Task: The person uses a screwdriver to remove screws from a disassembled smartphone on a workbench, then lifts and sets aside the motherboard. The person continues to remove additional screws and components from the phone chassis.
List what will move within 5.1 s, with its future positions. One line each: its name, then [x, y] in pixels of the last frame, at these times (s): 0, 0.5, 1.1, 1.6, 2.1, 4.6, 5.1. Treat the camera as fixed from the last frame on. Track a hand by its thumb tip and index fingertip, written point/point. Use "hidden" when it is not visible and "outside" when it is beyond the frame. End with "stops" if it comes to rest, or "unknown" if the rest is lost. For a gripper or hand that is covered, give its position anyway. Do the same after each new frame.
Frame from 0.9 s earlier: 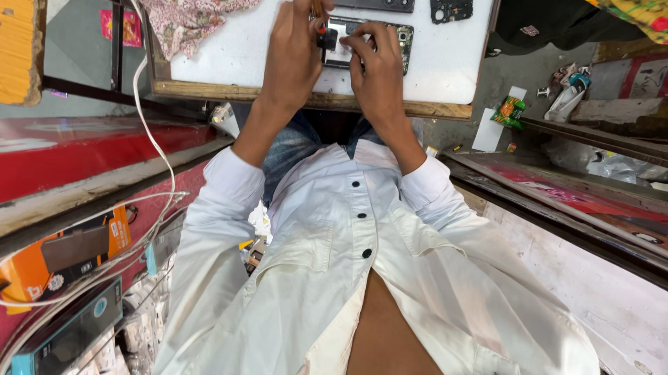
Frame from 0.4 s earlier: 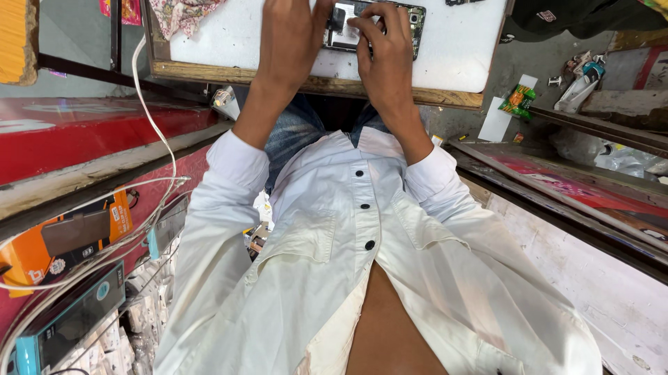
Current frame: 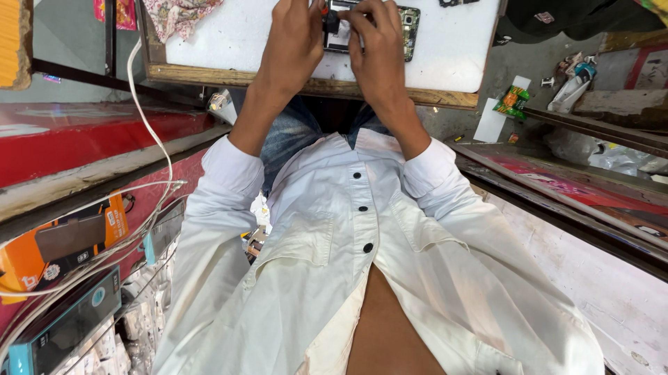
left hand: [325, 1]/outside [331, 1]/outside [329, 6]/outside outside [338, 2]/outside [311, 37]/[330, 2] [311, 31]/outside
right hand: [357, 30]/[346, 13] [338, 27]/[339, 11] stops

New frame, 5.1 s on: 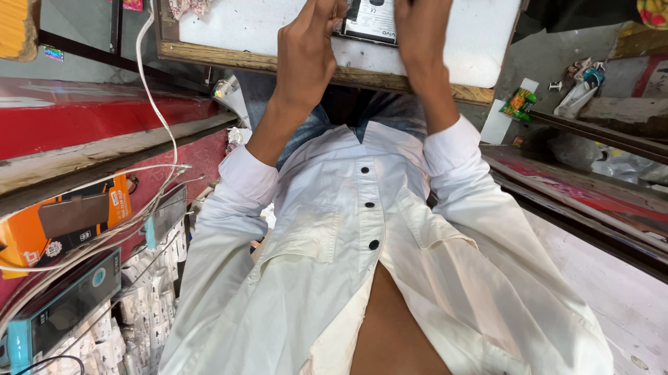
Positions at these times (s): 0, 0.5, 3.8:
left hand: [325, 24]/outside [338, 23]/outside [325, 32]/[332, 15]
right hand: outside [367, 11]/[371, 1] [353, 32]/[342, 19]

